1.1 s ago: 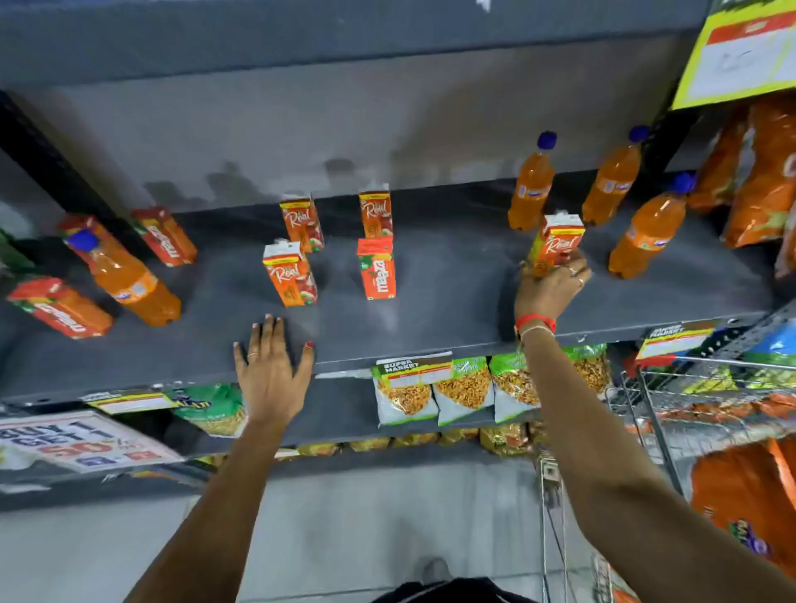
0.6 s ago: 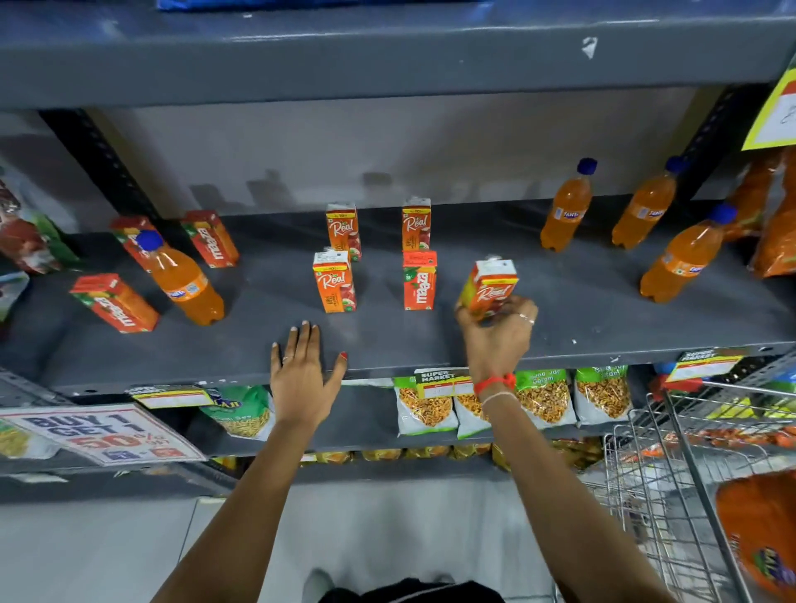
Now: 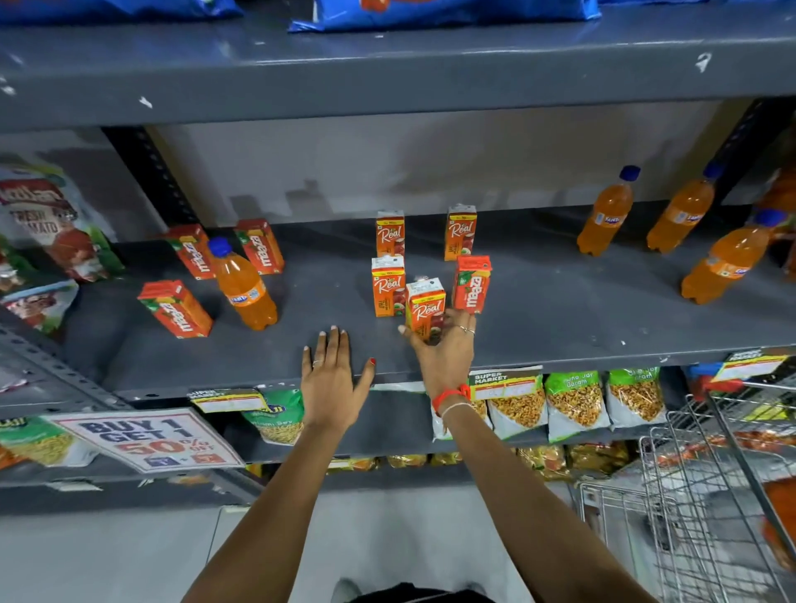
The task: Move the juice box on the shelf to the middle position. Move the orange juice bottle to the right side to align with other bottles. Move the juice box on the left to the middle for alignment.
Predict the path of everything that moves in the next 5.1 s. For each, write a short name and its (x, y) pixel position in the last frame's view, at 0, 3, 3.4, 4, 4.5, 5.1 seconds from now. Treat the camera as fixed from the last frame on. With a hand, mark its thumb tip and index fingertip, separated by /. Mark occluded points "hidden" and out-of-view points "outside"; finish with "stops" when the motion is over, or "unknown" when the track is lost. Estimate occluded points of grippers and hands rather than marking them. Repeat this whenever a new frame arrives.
orange drink bottle with blue cap: (245, 287) (347, 331) (482, 301) (650, 264) (660, 262) (663, 265)
left hand: (368, 361)/(339, 340) (317, 382)/(305, 351) (416, 365)/(393, 340) (417, 362)/(394, 342) (419, 362)/(394, 341) (420, 363)/(382, 339)
right hand: (399, 323)/(436, 308) (327, 351)/(370, 316) unknown

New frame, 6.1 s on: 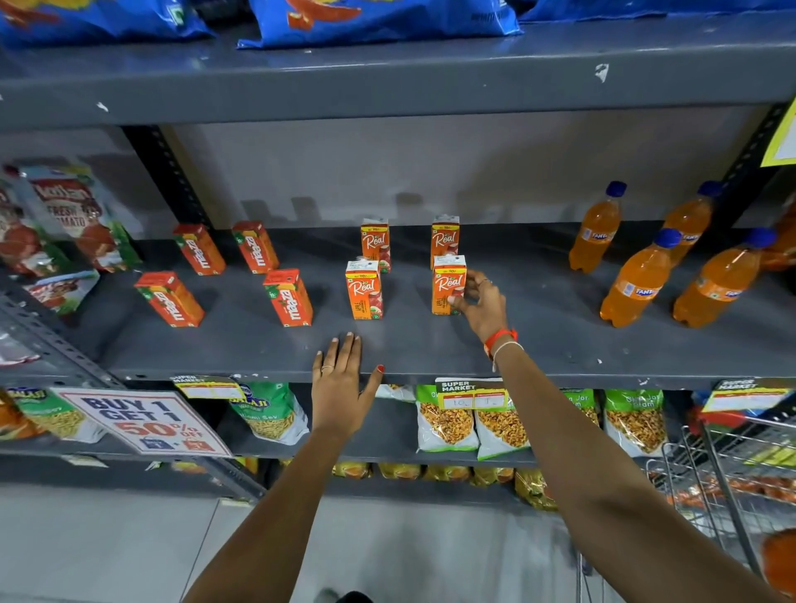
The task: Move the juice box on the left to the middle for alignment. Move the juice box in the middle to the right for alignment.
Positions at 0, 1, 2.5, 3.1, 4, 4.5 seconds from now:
red Maaza juice box: (289, 298) (289, 298) (289, 298) (236, 297) stops
left hand: (380, 363)/(355, 339) (324, 373)/(309, 344) (204, 311)/(202, 301) (196, 295)/(227, 300) (327, 286)/(341, 289) (331, 280)/(359, 285)
right hand: (449, 298)/(460, 276) (418, 331)/(426, 315) (246, 320)/(266, 288) (240, 323)/(251, 294) (384, 332)/(397, 294) (371, 321)/(384, 284)

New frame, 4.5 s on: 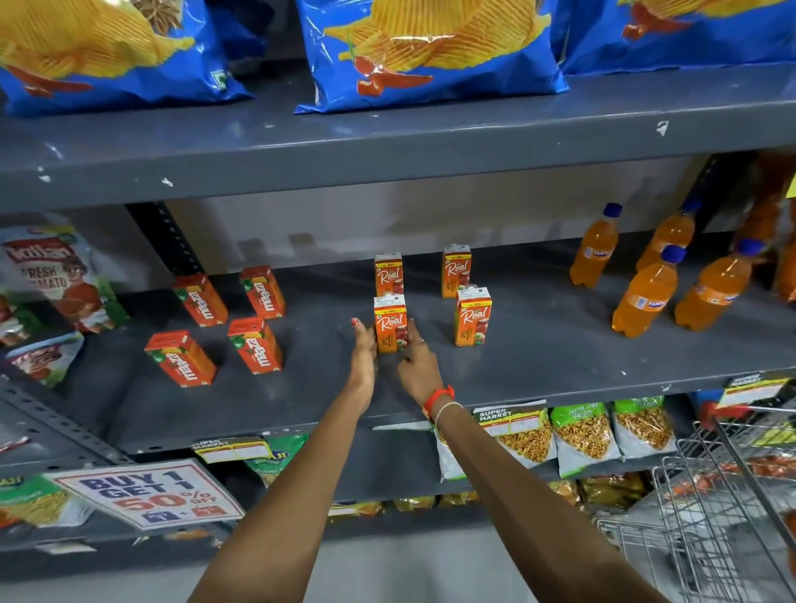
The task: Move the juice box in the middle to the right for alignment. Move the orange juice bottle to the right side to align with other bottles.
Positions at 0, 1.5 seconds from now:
left hand: (358, 322)/(381, 323) (515, 317)/(522, 312)
right hand: (402, 359)/(408, 321) (588, 348)/(611, 326)

